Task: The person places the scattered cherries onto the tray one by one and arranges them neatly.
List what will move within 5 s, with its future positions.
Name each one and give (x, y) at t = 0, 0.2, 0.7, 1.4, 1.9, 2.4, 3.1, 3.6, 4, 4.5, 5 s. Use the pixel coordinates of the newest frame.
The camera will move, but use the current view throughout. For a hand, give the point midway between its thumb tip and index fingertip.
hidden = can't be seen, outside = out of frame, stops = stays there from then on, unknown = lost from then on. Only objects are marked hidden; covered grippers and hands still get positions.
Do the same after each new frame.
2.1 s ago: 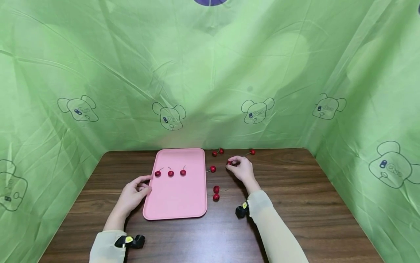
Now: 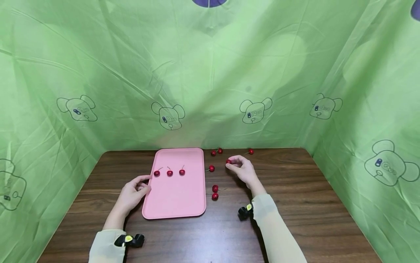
red cherry: (229, 161) (227, 159) (219, 158) (199, 165) (196, 169) stops
right hand: (227, 163) (225, 161) (216, 160) (198, 167) (193, 171) (193, 172) (192, 173) (196, 170) (207, 170) (215, 177) (217, 185)

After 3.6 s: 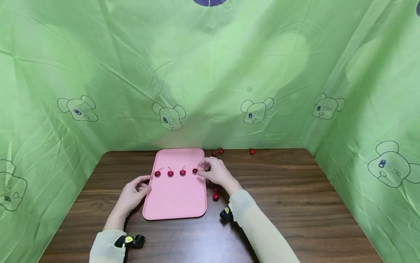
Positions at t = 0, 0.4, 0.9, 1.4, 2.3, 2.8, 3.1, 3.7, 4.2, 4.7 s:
right hand: (197, 170) (208, 171) (216, 178) (217, 185) (214, 189) stops

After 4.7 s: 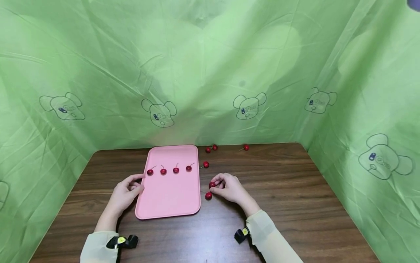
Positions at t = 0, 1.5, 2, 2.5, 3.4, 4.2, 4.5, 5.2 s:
red cherry: (212, 186) (196, 174) (177, 171) (165, 174) (148, 185) stops
right hand: (210, 188) (194, 177) (174, 173) (161, 177) (145, 188) (144, 189) (146, 188) (179, 178)

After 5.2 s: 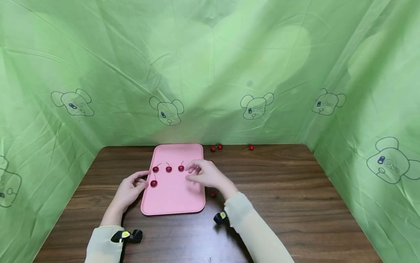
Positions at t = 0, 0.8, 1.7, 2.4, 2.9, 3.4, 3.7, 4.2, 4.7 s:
right hand: (185, 176) (216, 185) (211, 193) (211, 195) stops

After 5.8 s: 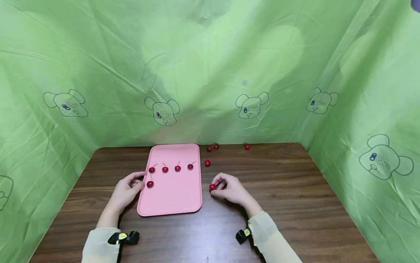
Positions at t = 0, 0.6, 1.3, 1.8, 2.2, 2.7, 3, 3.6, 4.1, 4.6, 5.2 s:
red cherry: (213, 187) (203, 179) (180, 173) (170, 175) (166, 179) (166, 182) stops
right hand: (211, 191) (201, 183) (177, 176) (167, 178) (163, 182) stops

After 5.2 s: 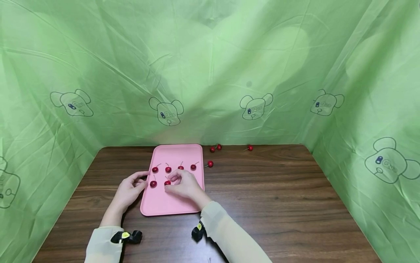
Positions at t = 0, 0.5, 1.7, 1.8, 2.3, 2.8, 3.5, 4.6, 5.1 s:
right hand: (164, 185) (179, 170) (209, 161) (209, 162) (208, 165) (208, 165) (208, 166) (210, 170) (210, 170)

